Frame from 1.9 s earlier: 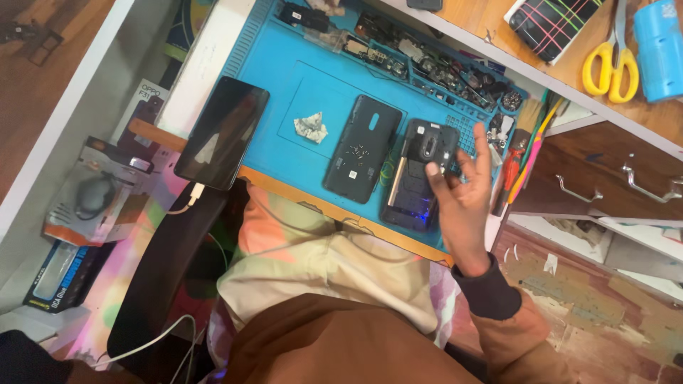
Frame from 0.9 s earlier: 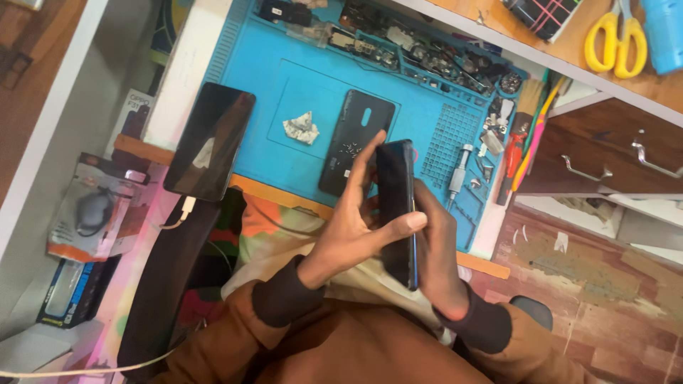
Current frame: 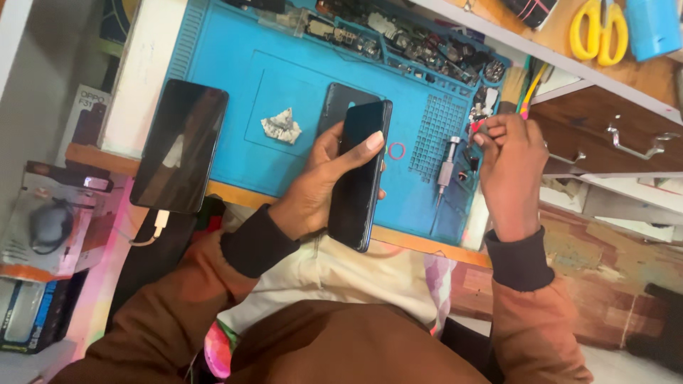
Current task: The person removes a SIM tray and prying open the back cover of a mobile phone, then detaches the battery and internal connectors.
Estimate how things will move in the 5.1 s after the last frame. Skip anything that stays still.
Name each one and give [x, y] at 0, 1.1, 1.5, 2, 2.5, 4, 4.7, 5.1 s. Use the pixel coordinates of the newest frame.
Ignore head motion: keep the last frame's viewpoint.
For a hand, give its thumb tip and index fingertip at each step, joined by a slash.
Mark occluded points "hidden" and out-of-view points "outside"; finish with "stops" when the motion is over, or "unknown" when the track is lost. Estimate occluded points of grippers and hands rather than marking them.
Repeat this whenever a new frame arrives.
dark smartphone with back cover removed: [359, 176] [360, 174] [365, 172] [363, 168] [324, 182] [397, 159] [391, 168] [401, 160]
small thin metal pry blade: [476, 129] [399, 159] [402, 161] [408, 154] [472, 123] [477, 129] stops
left hand: [377, 140]/[381, 124] [375, 150]/[372, 124] [379, 153]/[375, 125] [378, 152]/[367, 113] [309, 153]/[337, 104] [351, 166]/[345, 143] [346, 180]/[337, 157] [340, 170]/[327, 152]
right hand: [481, 137]/[490, 125] [406, 164]/[408, 160] [403, 165]/[416, 168] [417, 155]/[427, 153] [477, 122]/[482, 112] [408, 169]/[405, 150] [404, 177]/[400, 161] [412, 168]/[407, 152]

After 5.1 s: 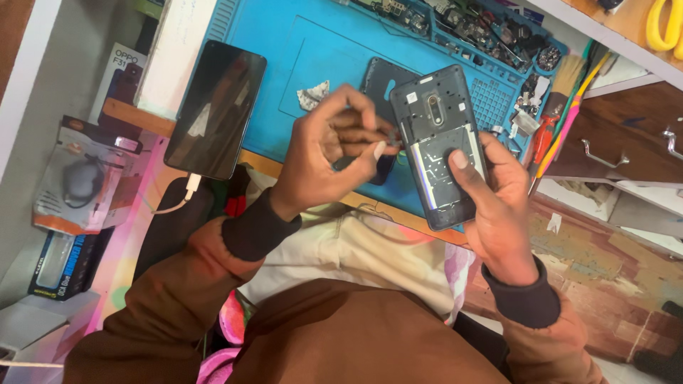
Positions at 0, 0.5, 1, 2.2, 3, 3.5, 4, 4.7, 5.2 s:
dark smartphone with back cover removed: [442, 147] [434, 148] [440, 140] [487, 175] [378, 114] [371, 120] [375, 117] [374, 120] [379, 129]
small thin metal pry blade: [525, 123] [525, 123] [525, 123] [525, 123] [525, 123] [535, 122] [469, 139] [414, 166] [418, 160]
small black SIM tray: [393, 143] [396, 130] [389, 129] hidden hidden hidden hidden hidden hidden
left hand: [380, 150]/[370, 129] [395, 145]/[389, 109] [383, 137]/[389, 108] [442, 189]/[494, 136] [399, 138]/[395, 116] [381, 118]/[395, 116] [397, 122]/[391, 111] [398, 119]/[393, 106] [407, 129]/[403, 113]
right hand: [456, 156]/[451, 139] [451, 148]/[436, 136] [453, 148]/[450, 132] [566, 173]/[492, 151] [493, 157]/[495, 145] [545, 135]/[552, 119] [475, 154]/[470, 132] [422, 182]/[422, 165] [426, 176]/[428, 159]

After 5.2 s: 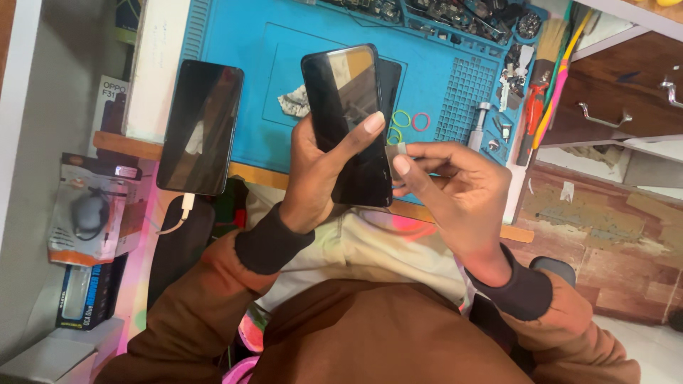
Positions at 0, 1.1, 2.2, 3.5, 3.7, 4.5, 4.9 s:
dark smartphone with back cover removed: [349, 126] [354, 132] [357, 147] [364, 157] [368, 162] [375, 166] [381, 171]
small thin metal pry blade: [396, 151] [404, 158] [408, 161] [426, 168] [437, 144] [429, 155] [437, 148]
left hand: [375, 122]/[372, 106] [390, 137]/[381, 123] [384, 148]/[381, 134] [390, 157]/[387, 138] [395, 165]/[393, 142] [399, 171]/[401, 144] [407, 183]/[407, 144]
right hand: [404, 166]/[405, 149] [401, 167]/[416, 166] [413, 172]/[419, 163] [427, 171]/[437, 167] [442, 157]/[449, 145] [430, 165]/[443, 162] [433, 161]/[451, 164]

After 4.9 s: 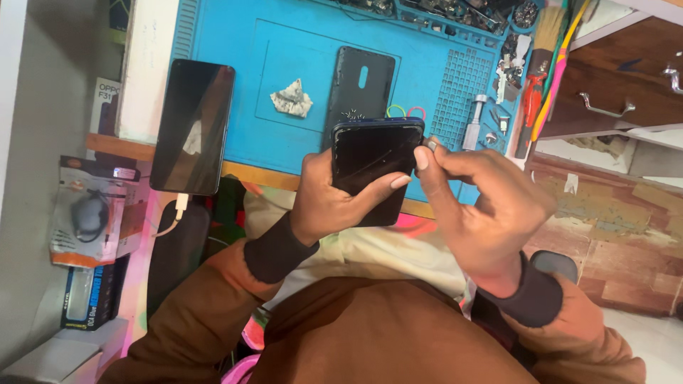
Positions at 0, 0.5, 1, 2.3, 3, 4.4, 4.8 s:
dark smartphone with back cover removed: [375, 167] [383, 175] [380, 181] [387, 189] [400, 199] [404, 196] [398, 180]
small thin metal pry blade: [429, 144] [442, 159] [446, 156] [433, 162] [420, 170] hidden [446, 177]
left hand: [402, 180]/[401, 140] [401, 191]/[402, 152] [399, 200]/[403, 165] [401, 213]/[405, 171] [404, 229]/[417, 186] [364, 197]/[370, 193] [406, 195]/[373, 161]
right hand: [427, 157]/[446, 160] [448, 167]/[463, 159] [455, 164]/[463, 145] [448, 172]/[444, 151] [429, 176]/[431, 152] [431, 199]/[438, 185] [480, 166]/[466, 157]

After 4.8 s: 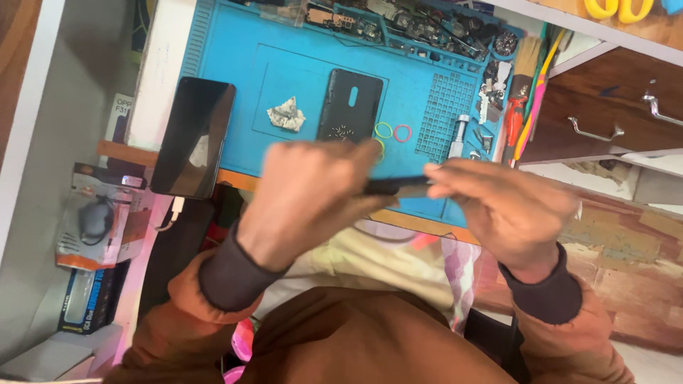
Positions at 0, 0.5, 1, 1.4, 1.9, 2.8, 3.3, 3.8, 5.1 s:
dark smartphone with back cover removed: [384, 187] [358, 135] [343, 131] [344, 132] [344, 136] [344, 139] [371, 155] [379, 160] [379, 166]
small thin metal pry blade: [427, 183] [428, 163] [411, 152] [387, 155] [388, 152] [386, 164] [409, 127] stops
left hand: [392, 201]/[361, 169] [346, 123]/[318, 94] [345, 101]/[319, 78] [346, 103]/[323, 86] [358, 118]/[322, 96] [370, 131]/[329, 95] [378, 138]/[352, 104] [396, 152]/[363, 107] [418, 191]/[359, 118]
right hand: [458, 174]/[444, 165] [432, 169]/[445, 155] [415, 163]/[417, 136] [395, 168]/[399, 143] [392, 162]/[391, 141] [396, 169]/[398, 153] [419, 136]/[421, 112] [422, 142]/[431, 128] [417, 147]/[427, 134]

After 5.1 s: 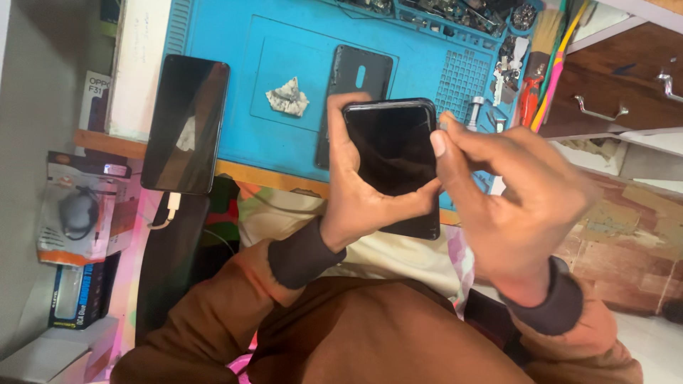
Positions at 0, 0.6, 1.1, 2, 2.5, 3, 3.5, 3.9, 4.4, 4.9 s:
dark smartphone with back cover removed: [395, 160] [397, 163] [396, 164] [403, 164] [397, 172] [367, 167] [353, 144] [367, 140] [387, 134] [391, 138]
small thin metal pry blade: [441, 125] [440, 150] [450, 134] [451, 137] [450, 135] [553, 77] [530, 89] [514, 99] stops
left hand: [437, 188]/[374, 105] [435, 192]/[383, 90] [431, 189]/[375, 104] [417, 192]/[384, 115] [408, 207]/[410, 124] [390, 171]/[356, 85] [349, 125]/[350, 67] [379, 129]/[340, 67] [405, 125]/[372, 56] [419, 137]/[385, 62]
right hand: [442, 142]/[456, 128] [453, 156]/[467, 142] [464, 140]/[470, 117] [463, 150]/[466, 128] [461, 140]/[461, 120] [561, 74]/[559, 62] [514, 97]/[529, 71] [398, 206]/[386, 159] [413, 199]/[404, 148] [415, 172]/[404, 139]

